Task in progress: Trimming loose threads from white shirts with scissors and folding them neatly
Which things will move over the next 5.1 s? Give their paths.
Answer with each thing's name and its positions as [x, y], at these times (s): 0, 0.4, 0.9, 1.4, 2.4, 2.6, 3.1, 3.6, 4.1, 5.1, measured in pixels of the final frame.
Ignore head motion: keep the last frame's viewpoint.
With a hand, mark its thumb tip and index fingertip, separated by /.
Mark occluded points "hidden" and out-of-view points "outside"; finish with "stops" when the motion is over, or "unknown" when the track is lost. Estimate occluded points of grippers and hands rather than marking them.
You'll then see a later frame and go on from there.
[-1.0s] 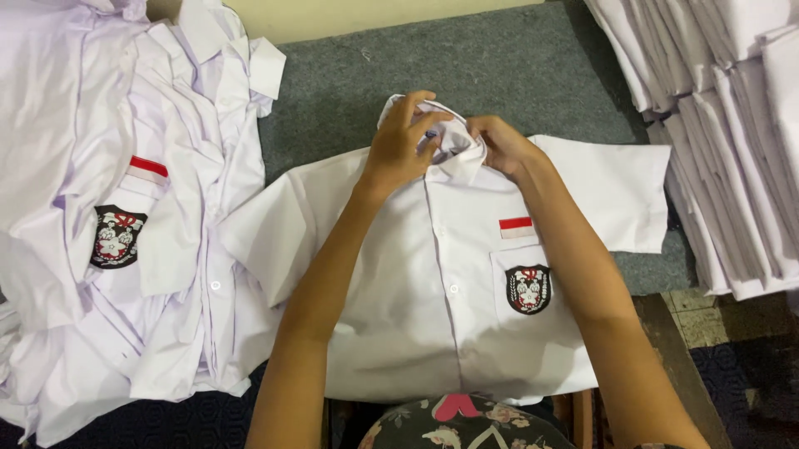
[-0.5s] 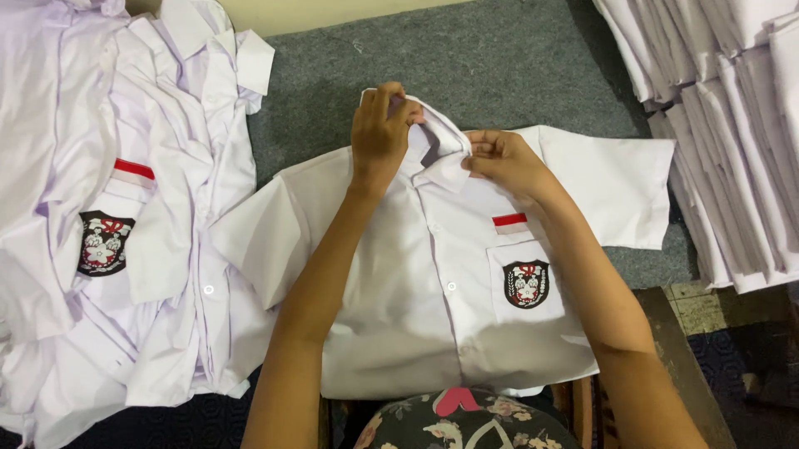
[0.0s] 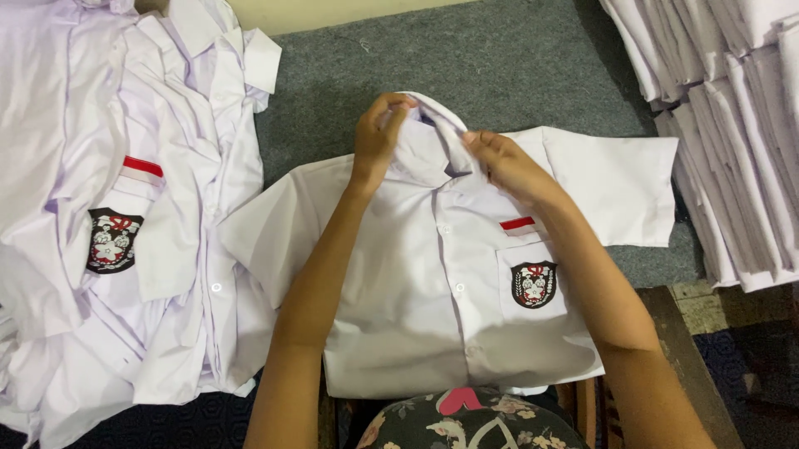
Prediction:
left hand: [407, 110]/[417, 105] [400, 102]/[385, 89] [409, 131]/[407, 129] [403, 136]/[414, 123] [400, 140]/[426, 140] [398, 144]/[408, 151] [412, 132]/[424, 129] [413, 130]/[425, 128] [400, 121]/[410, 126] [415, 144]/[407, 128]
right hand: [464, 137]/[457, 149] [477, 119]/[482, 148] [488, 113]/[480, 119] [447, 135]/[447, 134] [477, 126]/[461, 124] [476, 115]/[465, 118] [431, 188]/[458, 155] [435, 189]/[435, 183] [416, 209]/[427, 173] [413, 203]/[430, 205]

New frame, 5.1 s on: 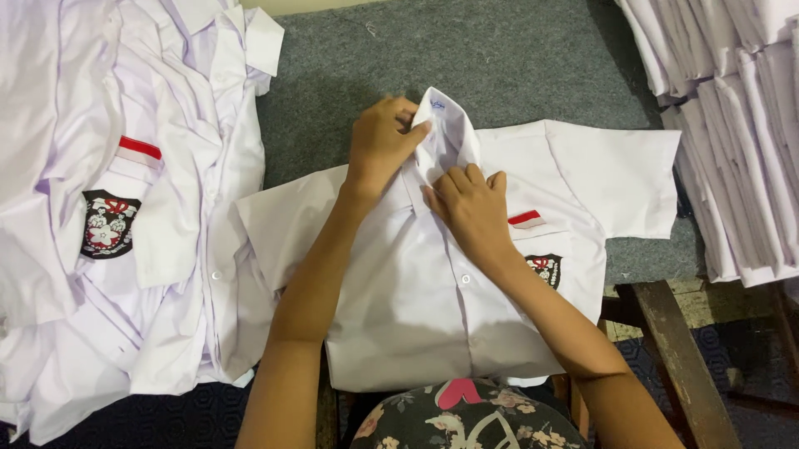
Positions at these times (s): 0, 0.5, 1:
left hand: [428, 129]/[419, 112] [415, 118]/[423, 101] [380, 104]/[385, 95]
right hand: [425, 189]/[442, 192] [473, 165]/[487, 161] [518, 100]/[496, 115]

